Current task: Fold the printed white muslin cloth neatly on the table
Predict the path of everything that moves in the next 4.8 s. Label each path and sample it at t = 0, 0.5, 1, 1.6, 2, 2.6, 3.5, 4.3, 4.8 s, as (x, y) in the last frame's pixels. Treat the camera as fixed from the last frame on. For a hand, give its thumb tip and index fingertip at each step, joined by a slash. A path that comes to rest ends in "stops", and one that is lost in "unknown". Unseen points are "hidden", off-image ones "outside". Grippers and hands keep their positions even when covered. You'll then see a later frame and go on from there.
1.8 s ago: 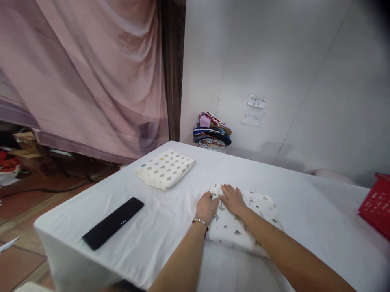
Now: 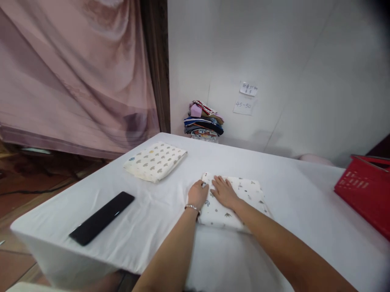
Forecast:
left hand: (207, 186)/(205, 187) (206, 183)/(202, 179) (221, 198)/(217, 188) (225, 192)/(218, 182) (225, 192)/(218, 182) (225, 192)/(218, 182) (225, 193)/(218, 182) (226, 192)/(220, 183) (205, 213)/(201, 204)
right hand: (212, 190)/(212, 182) (212, 203)/(211, 191) (247, 194)/(248, 185) (266, 187)/(262, 184) (257, 183)/(257, 183) (260, 182)/(258, 184) (239, 187)/(241, 177) (238, 212)/(236, 199) (232, 215)/(228, 204)

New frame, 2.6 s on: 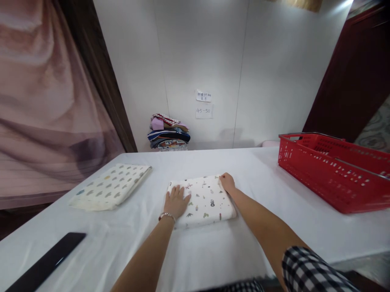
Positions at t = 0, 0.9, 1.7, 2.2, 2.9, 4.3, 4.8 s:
left hand: (189, 195)/(183, 188) (189, 196)/(184, 188) (190, 195)/(185, 188) (167, 222)/(164, 215) (168, 224)/(164, 215) (174, 201)/(165, 199) (171, 191)/(164, 188)
right hand: (221, 176)/(221, 178) (202, 186)/(205, 177) (198, 210)/(198, 199) (193, 214)/(192, 206) (196, 231)/(192, 210) (226, 200)/(232, 189) (218, 206)/(222, 191)

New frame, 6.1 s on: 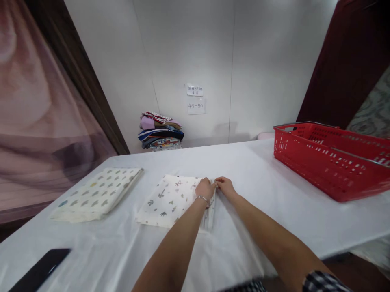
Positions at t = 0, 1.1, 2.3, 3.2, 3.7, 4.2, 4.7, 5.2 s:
white muslin cloth with small animal and plant prints: (180, 201) (181, 200) (179, 202) (180, 201) (180, 201) (178, 202) (188, 203) (185, 206)
left hand: (216, 183)/(211, 183) (212, 182)/(212, 185) (209, 181)/(211, 180) (208, 179)/(211, 178) (215, 195)/(214, 187) unknown
right hand: (217, 182)/(214, 181) (216, 180)/(215, 183) (214, 179)/(214, 183) (213, 180)/(214, 183) (214, 180)/(214, 183) (201, 188)/(197, 181) (196, 191)/(196, 181) (164, 194)/(163, 183)

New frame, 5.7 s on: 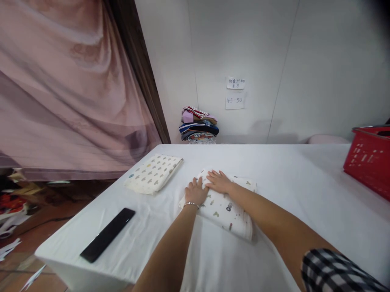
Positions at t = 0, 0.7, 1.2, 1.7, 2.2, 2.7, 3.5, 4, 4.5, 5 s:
white muslin cloth with small animal and plant prints: (222, 201) (221, 196) (221, 194) (215, 191) (211, 192) (209, 191) (211, 199) (208, 200) stops
left hand: (208, 185)/(201, 177) (212, 194)/(207, 185) (194, 194)/(184, 188) (190, 184)/(185, 180) (223, 209)/(219, 192) (220, 227)/(223, 211) (199, 239)/(204, 225) (208, 227)/(205, 213) (207, 212)/(201, 200) (199, 186)/(191, 179)
right hand: (206, 185)/(205, 178) (221, 236)/(219, 209) (266, 211)/(263, 200) (259, 216)/(254, 204) (260, 205)/(256, 194) (238, 186)/(238, 184) (241, 209)/(240, 199) (225, 217)/(222, 203) (212, 208)/(211, 194) (211, 206)/(210, 192)

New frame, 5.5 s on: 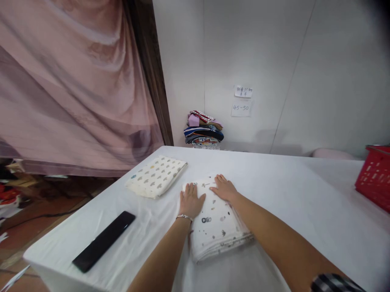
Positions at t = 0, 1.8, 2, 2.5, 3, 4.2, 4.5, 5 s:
white muslin cloth with small animal and plant prints: (215, 217) (246, 217) (250, 213) (251, 215) (260, 210) stops
left hand: (204, 194)/(197, 186) (233, 247)/(219, 230) (226, 238)/(221, 229) (213, 200)/(207, 191) (223, 207)/(219, 203) stops
right hand: (211, 188)/(215, 178) (275, 208)/(274, 197) (286, 210)/(286, 200) (286, 214)/(286, 203) (294, 197)/(300, 188) (307, 238)/(312, 245) (301, 224)/(310, 235) (300, 220)/(305, 228)

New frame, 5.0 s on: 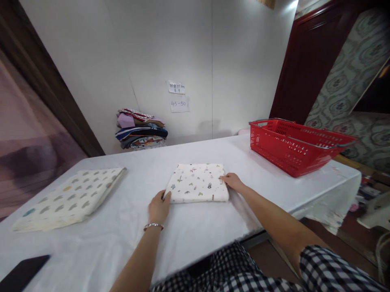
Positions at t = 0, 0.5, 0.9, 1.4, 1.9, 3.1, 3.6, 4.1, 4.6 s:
white muslin cloth with small animal and plant prints: (198, 182) (197, 183) (199, 183) (198, 184) (195, 185) (182, 191) (181, 191) (180, 190) (184, 192)
left hand: (169, 193)/(168, 191) (169, 193)/(167, 192) (169, 194)/(166, 191) (169, 187)/(167, 189) (170, 184)/(167, 191) (152, 218)/(143, 209) (153, 210)/(150, 205) (174, 203)/(170, 195) (174, 203)/(169, 195)
right hand: (222, 178)/(225, 182) (223, 177)/(225, 180) (205, 188)/(203, 179) (208, 189)/(209, 180) (216, 185)/(217, 174) (212, 196)/(212, 185) (205, 196)/(202, 184) (185, 205)/(184, 194) (175, 187)/(175, 179)

